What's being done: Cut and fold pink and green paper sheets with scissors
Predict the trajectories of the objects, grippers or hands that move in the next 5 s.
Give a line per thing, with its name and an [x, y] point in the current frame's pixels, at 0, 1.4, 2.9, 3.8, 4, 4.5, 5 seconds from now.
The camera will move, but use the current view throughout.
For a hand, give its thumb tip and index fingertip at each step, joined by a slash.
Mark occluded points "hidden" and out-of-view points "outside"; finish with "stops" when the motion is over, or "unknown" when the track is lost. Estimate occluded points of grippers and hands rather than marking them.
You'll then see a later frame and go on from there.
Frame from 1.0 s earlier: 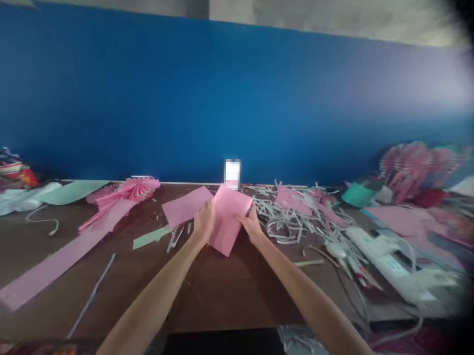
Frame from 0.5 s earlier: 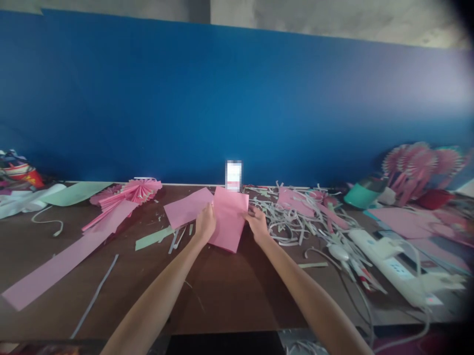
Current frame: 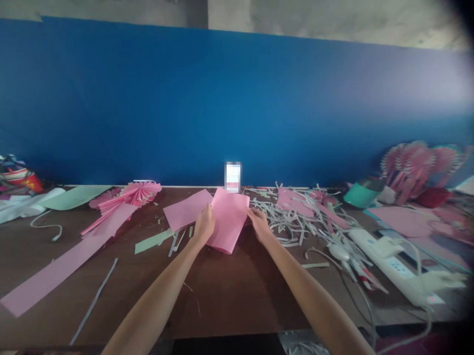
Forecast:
folded pink paper sheet: [228, 219] [230, 224] [224, 214] [225, 207] [225, 206] [223, 205] [221, 203]
right hand: [247, 209]/[244, 214] [256, 207]/[254, 215] unknown

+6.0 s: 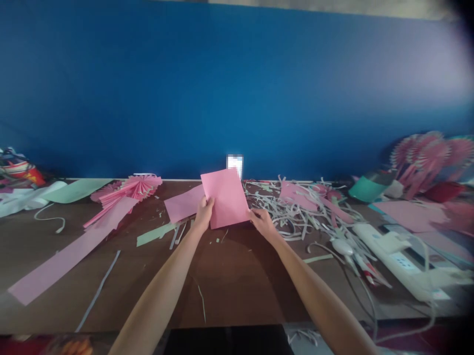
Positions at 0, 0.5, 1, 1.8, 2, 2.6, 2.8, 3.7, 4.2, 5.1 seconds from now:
folded pink paper sheet: [225, 198] [232, 205] [208, 187] [209, 187] [205, 188] [204, 189] [205, 190] [208, 191] [211, 187] [215, 189]
black-handled scissors: hidden hidden [242, 210] [240, 218] [245, 222] [249, 217] [248, 214] [249, 209] [255, 203] [255, 205]
left hand: [215, 197]/[215, 196] [221, 200]/[224, 199] [201, 194]/[205, 191] [202, 195]/[205, 194] [202, 196]/[204, 194] [203, 197]/[204, 194] [203, 197]/[203, 194] [204, 197]/[205, 195] [202, 195]/[204, 191] [207, 195]/[207, 194]
right hand: [248, 210]/[253, 222] [253, 205]/[256, 215] [247, 212]/[242, 207] [244, 223]/[232, 224] [251, 217]/[245, 213] [251, 223]/[256, 206] [255, 220]/[253, 209] [252, 213]/[248, 201] [255, 210]/[253, 200] [257, 211]/[257, 198]

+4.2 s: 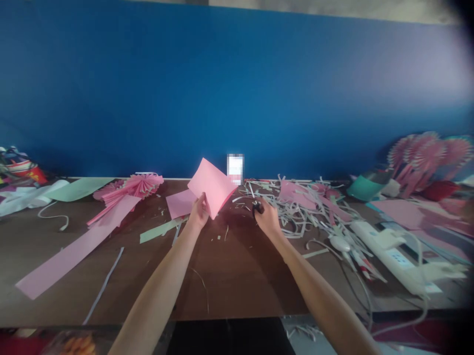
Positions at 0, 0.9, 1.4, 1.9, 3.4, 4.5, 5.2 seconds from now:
folded pink paper sheet: [213, 186] [216, 189] [216, 189] [216, 189] [218, 189] [204, 195] [225, 204]
black-handled scissors: [256, 202] [255, 204] [255, 203] [254, 204] [256, 203] [244, 214] [257, 205]
left hand: [204, 194]/[205, 191] [208, 194]/[208, 193] [210, 195]/[210, 193] [219, 199]/[216, 194] [221, 203]/[218, 196] [193, 194]/[204, 192] [208, 196]/[203, 188]
right hand: [256, 209]/[253, 200] [257, 209]/[257, 197] [259, 211]/[257, 200] [259, 210]/[257, 200] [259, 211]/[258, 204] [248, 219]/[244, 213] [259, 210]/[256, 202]

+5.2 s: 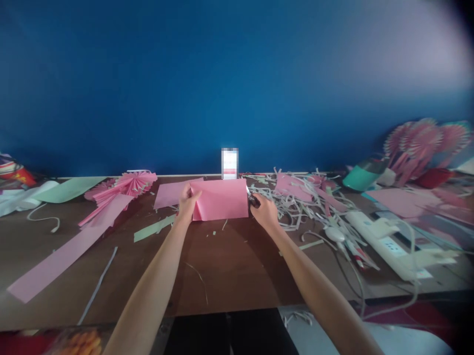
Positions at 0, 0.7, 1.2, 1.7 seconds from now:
folded pink paper sheet: [219, 199] [212, 189] [209, 191] [197, 183]
black-handled scissors: [252, 199] [246, 203] [242, 204] [232, 210]
left hand: [202, 192]/[197, 183] [190, 185]/[187, 183] [205, 196]/[203, 196] [197, 197]/[196, 195]
right hand: [254, 204]/[251, 196] [249, 206]/[244, 193] [248, 208]/[240, 194] [234, 218]/[230, 207]

